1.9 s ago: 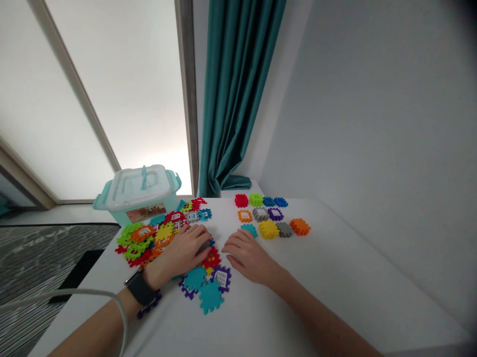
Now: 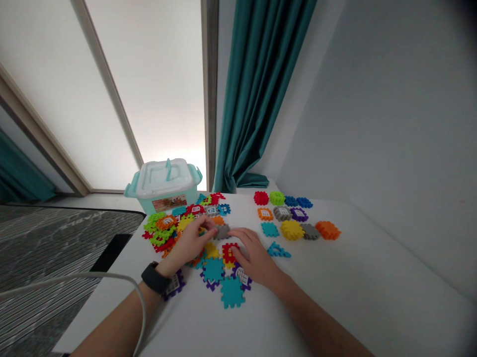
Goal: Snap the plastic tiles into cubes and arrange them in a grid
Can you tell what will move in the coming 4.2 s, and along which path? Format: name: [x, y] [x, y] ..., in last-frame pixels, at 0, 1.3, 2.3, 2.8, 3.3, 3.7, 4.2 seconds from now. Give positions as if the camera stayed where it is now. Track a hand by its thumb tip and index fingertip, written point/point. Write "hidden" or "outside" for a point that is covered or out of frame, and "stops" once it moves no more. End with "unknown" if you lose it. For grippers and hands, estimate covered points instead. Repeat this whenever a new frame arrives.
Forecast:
gray plastic tile: [221, 231] [230, 239] [233, 240] [231, 245] [229, 237] stops
left hand: [218, 229]/[214, 231] [227, 250]/[225, 234] [225, 252]/[223, 235] [224, 257]/[228, 235] [226, 249]/[224, 232] stops
right hand: [234, 248]/[226, 237] [237, 251]/[234, 228] [245, 243]/[239, 234] [244, 245]/[236, 238] [242, 248]/[231, 231] [239, 250]/[232, 233] [240, 248]/[235, 230]

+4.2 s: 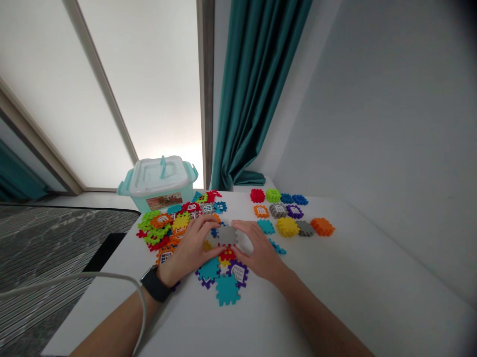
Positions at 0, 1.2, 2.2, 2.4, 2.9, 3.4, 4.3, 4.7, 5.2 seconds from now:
gray plastic tile: [227, 235] [234, 243] [227, 233] [227, 232] [228, 236] [231, 237] [292, 238] [313, 226] [306, 224]
left hand: [222, 247]/[221, 229] [223, 239]/[223, 246] [224, 246]/[222, 232] [223, 246]/[220, 227] [223, 249]/[221, 229] [228, 251]/[223, 234] [287, 251]/[283, 232] [285, 242]/[290, 235] [284, 242]/[289, 237]
right hand: [235, 246]/[230, 228] [240, 233]/[240, 243] [240, 244]/[233, 236] [235, 248]/[231, 229] [234, 247]/[231, 235] [236, 248]/[233, 236] [297, 250]/[296, 239] [318, 237]/[317, 226] [311, 235]/[308, 226]

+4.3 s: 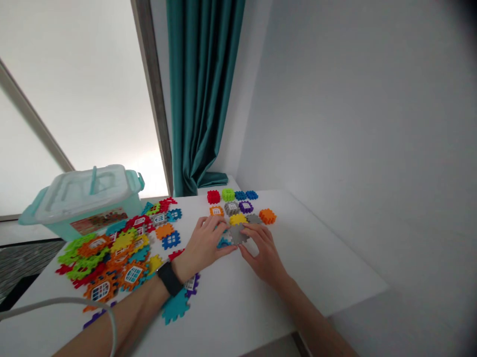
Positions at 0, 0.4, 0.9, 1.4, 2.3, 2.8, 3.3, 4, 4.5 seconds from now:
gray plastic tile: [238, 233] [257, 218] [254, 217] stops
left hand: [234, 247]/[230, 230] [233, 238]/[237, 231] [232, 238]/[237, 233] [232, 240]/[237, 235] [232, 242]/[237, 237] stops
right hand: [242, 244]/[240, 234] [262, 227]/[261, 217] [258, 226]/[256, 218] [258, 226]/[254, 218] [255, 227]/[253, 220] [254, 228]/[250, 223] [259, 233]/[252, 230] [257, 237]/[249, 233] [256, 238]/[248, 232]

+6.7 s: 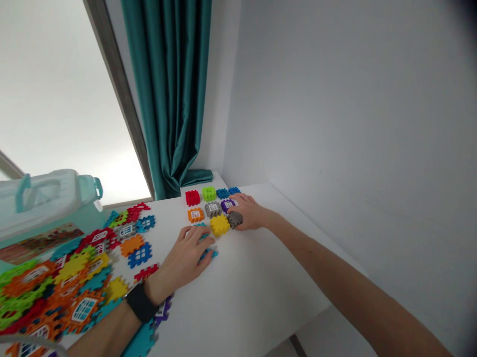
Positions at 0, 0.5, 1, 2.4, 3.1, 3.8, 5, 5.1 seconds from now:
gray plastic tile: [235, 217] [233, 218] [235, 220] [236, 219] [237, 220] [237, 222] [241, 260] [241, 260]
stack of gray tiles: [235, 221] [233, 221] [235, 223] [236, 224] [238, 225] [237, 225] [246, 263] [247, 263]
left hand: [209, 250]/[214, 246] [210, 249]/[214, 246] [209, 249]/[214, 246] [207, 247]/[213, 243] [207, 246]/[211, 241] [205, 245]/[210, 240] [236, 275]/[237, 259] [236, 273]/[237, 259]
right hand: [236, 229]/[227, 215] [236, 231]/[226, 218] [238, 234]/[227, 221] [244, 232]/[236, 222] [241, 234]/[236, 227] [243, 232]/[239, 228] [245, 271]/[243, 263] [249, 272]/[245, 263]

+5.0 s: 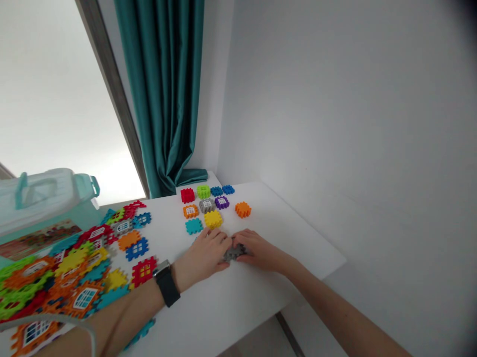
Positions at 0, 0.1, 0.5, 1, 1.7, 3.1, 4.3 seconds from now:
gray plastic tile: [233, 251] [233, 251] [228, 246] [224, 238] [231, 241] [236, 236] [236, 226]
stack of gray tiles: [237, 253] [238, 253] [240, 246] [240, 250] [238, 252] [237, 240] [236, 229]
left hand: [228, 264]/[229, 250] [228, 263]/[229, 250] [225, 255]/[223, 245] [220, 247]/[218, 242] [227, 251]/[224, 244] [221, 250]/[219, 245] [208, 247]/[210, 244]
right hand: [237, 261]/[235, 253] [240, 261]/[236, 253] [247, 254]/[243, 244] [247, 264]/[241, 252] [246, 264]/[240, 242] [242, 247]/[236, 235] [237, 253]/[232, 241]

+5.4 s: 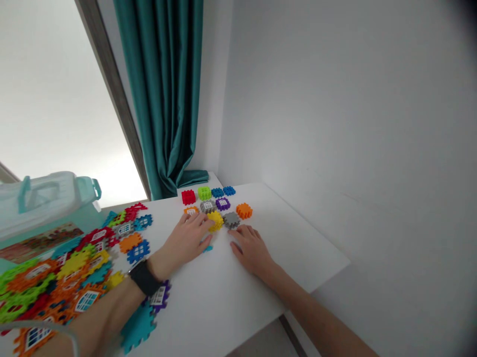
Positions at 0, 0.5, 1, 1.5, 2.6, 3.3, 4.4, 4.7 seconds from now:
red tile with white window: hidden hidden hidden hidden [137, 274] [131, 271] [125, 270] [127, 270]
left hand: [209, 236]/[214, 228] [210, 228]/[215, 220] [209, 231]/[213, 224] [195, 242]/[198, 236] [136, 283]/[136, 274] [139, 281]/[138, 258] [134, 280]/[129, 259] [135, 281]/[130, 260]
right hand: [234, 244]/[228, 235] [232, 241]/[229, 233] [232, 240]/[228, 232] [226, 247]/[220, 237] [152, 278]/[147, 272] [147, 260]/[144, 256] [140, 279]/[137, 247] [142, 279]/[139, 252]

